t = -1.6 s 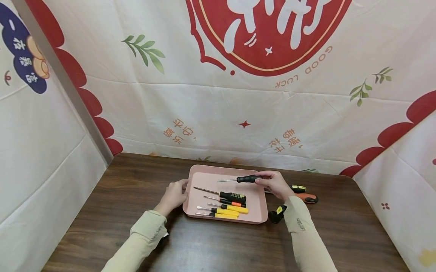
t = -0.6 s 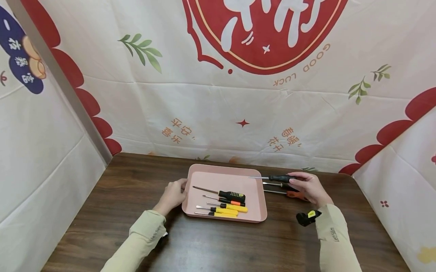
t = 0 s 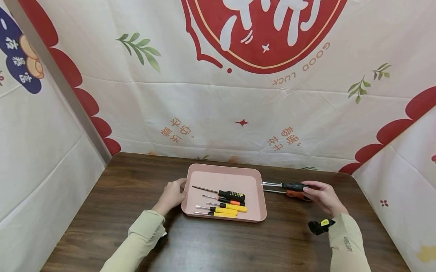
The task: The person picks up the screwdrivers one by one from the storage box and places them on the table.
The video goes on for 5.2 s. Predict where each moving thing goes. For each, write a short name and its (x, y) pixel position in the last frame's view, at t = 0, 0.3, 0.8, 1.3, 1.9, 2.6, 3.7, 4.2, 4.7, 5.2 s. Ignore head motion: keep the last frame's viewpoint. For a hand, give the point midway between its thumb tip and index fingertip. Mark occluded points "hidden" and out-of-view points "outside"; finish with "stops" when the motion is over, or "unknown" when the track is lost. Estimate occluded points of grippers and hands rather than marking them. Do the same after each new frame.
black-handled screwdriver: (285, 186) (289, 188) (290, 194) (286, 199) (284, 200) (284, 201) (283, 201) (284, 203) (284, 209) (284, 207)
right hand: (309, 186) (312, 189) (314, 195) (308, 199) (307, 200) (305, 202) (306, 202) (309, 201) (308, 205) (307, 207)

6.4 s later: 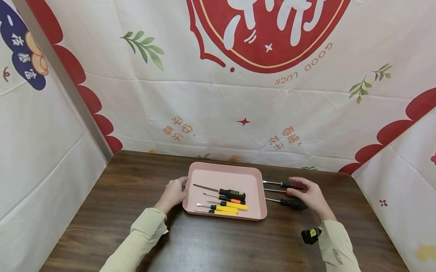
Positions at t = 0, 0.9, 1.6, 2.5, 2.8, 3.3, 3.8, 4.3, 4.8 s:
black screwdriver with yellow dots: (222, 192) (222, 192) (222, 192) (224, 189) (229, 186) (252, 183) (277, 191) (295, 202) (304, 208)
right hand: (295, 184) (246, 187) (241, 195) (244, 190) (250, 186) (275, 185) (304, 194) (323, 204) (332, 211)

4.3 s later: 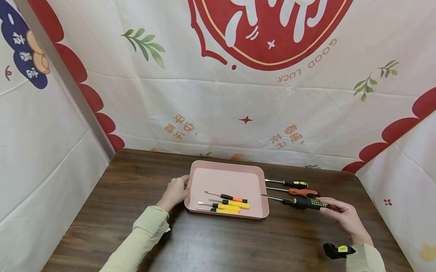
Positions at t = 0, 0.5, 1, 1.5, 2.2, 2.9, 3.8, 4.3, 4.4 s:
black screwdriver with yellow dots: (298, 201) (306, 207) (300, 211) (299, 211) (298, 212) (298, 212) (316, 220) stops
right hand: (326, 204) (335, 210) (326, 214) (323, 214) (321, 213) (320, 213) (277, 185) (269, 188) (270, 188)

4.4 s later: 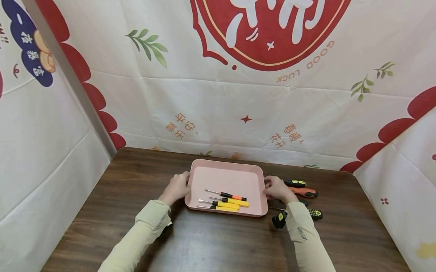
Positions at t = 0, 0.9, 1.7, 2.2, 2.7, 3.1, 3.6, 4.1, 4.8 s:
small orange and black screwdriver: (228, 196) (228, 196) (230, 196) (231, 196) (230, 189) (219, 182) (208, 172) (187, 167) (172, 167)
left hand: (196, 180) (240, 184) (240, 195) (239, 196) (238, 190) (229, 183) (217, 174) (197, 169) (182, 169)

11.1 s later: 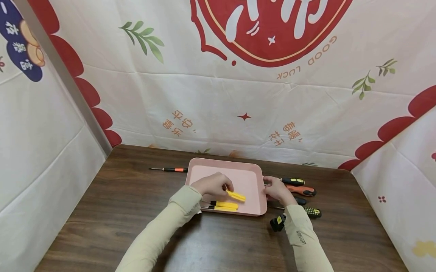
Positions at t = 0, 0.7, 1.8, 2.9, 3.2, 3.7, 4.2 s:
yellow-handled screwdriver: (229, 193) (207, 178) (171, 172) (168, 176) stops
left hand: (236, 194) (216, 179) (179, 173) stops

